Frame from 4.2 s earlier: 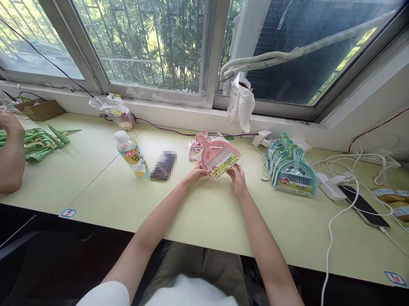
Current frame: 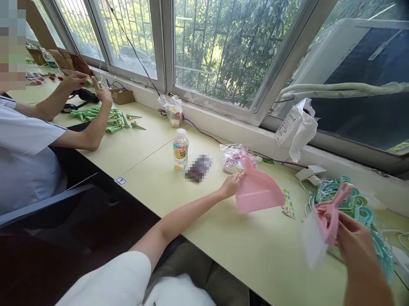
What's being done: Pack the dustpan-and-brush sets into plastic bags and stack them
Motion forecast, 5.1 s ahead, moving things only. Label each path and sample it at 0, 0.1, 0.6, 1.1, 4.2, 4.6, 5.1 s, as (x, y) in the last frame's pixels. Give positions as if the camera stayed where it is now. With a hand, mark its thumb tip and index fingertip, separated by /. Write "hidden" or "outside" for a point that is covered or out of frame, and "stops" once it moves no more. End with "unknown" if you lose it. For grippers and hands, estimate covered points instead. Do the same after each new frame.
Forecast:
pink dustpan: (258, 189) (247, 199) (239, 201) (255, 228) (260, 220) (260, 218) (253, 173)
pink hand brush: (325, 223) (306, 230) (284, 229) (258, 219) (260, 215) (260, 212) (253, 171)
colorful paper label: (288, 204) (288, 204) (288, 204) (288, 204) (297, 191) (278, 192) (278, 199)
left hand: (242, 174)/(246, 179) (242, 178)/(242, 185) (231, 181)/(227, 185) (248, 201)/(238, 202) (239, 198)/(233, 192) (253, 216)/(249, 198) (249, 180)/(246, 172)
right hand: (319, 213)/(312, 213) (305, 218)/(307, 221) (282, 216)/(288, 220) (254, 205)/(259, 208) (286, 189)/(293, 182) (275, 195)/(271, 192) (280, 206)/(281, 201)

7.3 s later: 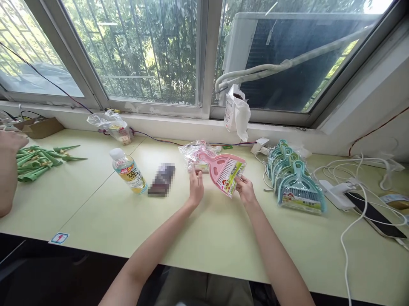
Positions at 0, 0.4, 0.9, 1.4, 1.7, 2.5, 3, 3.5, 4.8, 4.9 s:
pink dustpan: (225, 172) (239, 169) (232, 180) (223, 180) (220, 177) (220, 173) (220, 177) (227, 172) stops
pink hand brush: (224, 169) (238, 167) (230, 179) (221, 179) (217, 175) (219, 171) (218, 175) (226, 170) stops
colorful paper label: (235, 178) (246, 175) (241, 182) (232, 184) (225, 183) (226, 180) (224, 183) (232, 180) (229, 183) (229, 185)
clear plastic bag: (195, 152) (199, 155) (198, 167) (200, 163) (202, 161) (213, 165) (214, 170) (225, 170) (225, 173) (227, 176)
left hand: (201, 174)/(196, 164) (208, 168)/(216, 168) (199, 177)/(200, 175) (203, 175)/(204, 172) (203, 176)/(207, 173) (210, 174)/(210, 168) (210, 175)/(210, 168) (220, 182)/(221, 175) (221, 186)/(219, 176) (222, 188)/(220, 177)
right hand: (235, 178)/(234, 175) (246, 177)/(248, 176) (242, 182)/(242, 180) (233, 183)/(232, 179) (227, 182)/(227, 179) (228, 181)/(228, 179) (226, 182)/(227, 180) (233, 181)/(235, 182) (238, 178)/(236, 178) (243, 176)/(242, 176)

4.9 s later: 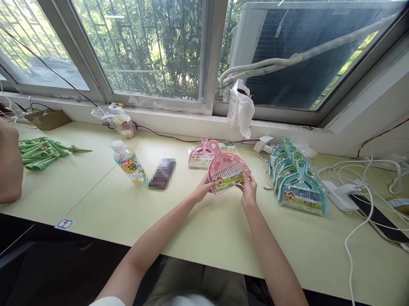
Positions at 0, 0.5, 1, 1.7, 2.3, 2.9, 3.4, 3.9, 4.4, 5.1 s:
pink dustpan: (227, 170) (220, 164) (224, 165) (221, 166) (212, 171) (213, 172) (215, 169) (218, 167) (222, 167) (204, 162)
pink hand brush: (226, 167) (218, 162) (223, 163) (220, 164) (212, 168) (213, 169) (215, 167) (218, 165) (224, 164) (204, 161)
colorful paper label: (228, 181) (225, 174) (228, 173) (217, 176) (206, 179) (207, 180) (211, 179) (211, 178) (214, 180) (194, 171)
clear plastic bag: (227, 172) (221, 166) (225, 169) (221, 171) (212, 174) (212, 174) (215, 173) (217, 170) (221, 170) (202, 164)
left hand: (220, 183)/(219, 173) (214, 177)/(213, 167) (224, 182)/(226, 177) (217, 180)/(213, 168) (205, 177)/(207, 172) (206, 179)/(210, 180) (209, 180)/(212, 178) (214, 181)/(211, 166) (202, 170)/(202, 161) (190, 160)/(191, 160)
right hand: (242, 172)/(242, 172) (232, 173)/(231, 167) (235, 173)/(236, 169) (238, 171)/(233, 177) (237, 177)/(236, 175) (234, 179)/(233, 178) (236, 175)/(237, 167) (236, 177)/(235, 172) (235, 180)/(237, 176) (220, 172)/(222, 168)

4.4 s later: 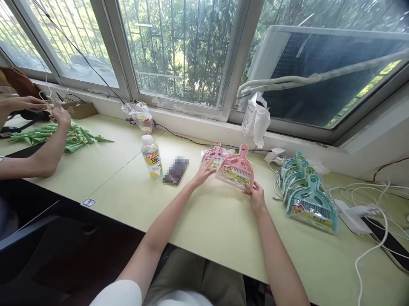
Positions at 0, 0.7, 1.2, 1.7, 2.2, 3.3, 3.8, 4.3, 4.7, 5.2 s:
pink dustpan: (237, 169) (219, 164) (217, 156) (216, 155) (217, 153) stops
pink hand brush: (238, 167) (219, 163) (217, 154) (216, 153) (217, 151) stops
colorful paper label: (235, 177) (218, 171) (215, 160) (215, 158) (218, 157) (214, 160) stops
clear plastic bag: (236, 172) (219, 166) (216, 157) stops
teal dustpan: (312, 206) (312, 206) (312, 206) (312, 206) (312, 206) (308, 198) (231, 174) (232, 168) (234, 167) (234, 173)
teal hand brush: (312, 203) (312, 203) (312, 203) (312, 203) (312, 203) (307, 196) (230, 171) (231, 166) (234, 165) (233, 170)
colorful paper label: (311, 218) (311, 218) (311, 218) (311, 218) (311, 218) (311, 215) (230, 186) (236, 179) stops
clear plastic bag: (312, 209) (312, 209) (312, 209) (312, 209) (312, 209) (309, 203) (231, 177) (233, 172) (235, 170) (232, 173)
left hand: (215, 170)/(215, 162) (203, 161)/(204, 160) (203, 155)/(201, 151) (204, 159)/(203, 150) (218, 170)/(224, 163) (217, 169)/(224, 165) (225, 175)/(224, 173) (227, 177)/(223, 167) (226, 174)/(223, 164) (213, 160)/(218, 161)
right hand: (246, 184)/(248, 181) (231, 175)/(233, 172) (231, 163)/(232, 162) (229, 162)/(231, 159) (233, 161)/(235, 158) (329, 193)/(332, 195) (239, 179)/(244, 175) (241, 180)/(241, 182) (241, 180)/(244, 182) (242, 180)/(247, 177)

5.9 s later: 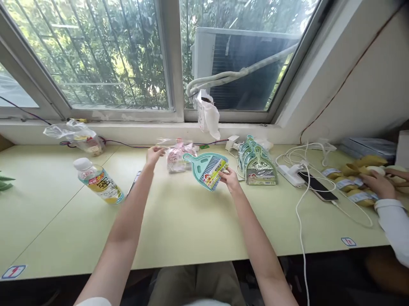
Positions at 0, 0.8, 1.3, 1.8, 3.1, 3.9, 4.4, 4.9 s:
teal dustpan: (208, 168) (186, 171) (192, 177) (180, 173) (214, 198) (214, 198) (193, 177) (186, 173)
teal hand brush: (206, 167) (186, 169) (193, 173) (232, 183) (211, 198) (206, 200) (187, 175) (181, 172)
left hand: (167, 148)/(165, 149) (176, 170)/(178, 167) (189, 176)/(189, 172) (166, 169)/(169, 176) (196, 193)/(197, 185) (189, 188)/(197, 181) (186, 181)/(183, 173) (181, 177)/(176, 171)
right hand: (218, 171)/(221, 167) (219, 170)/(219, 166) (191, 174)/(193, 172) (228, 174)/(228, 175) (206, 187)/(208, 187) (201, 190)/(202, 189) (214, 166)/(217, 163) (210, 174)/(214, 169)

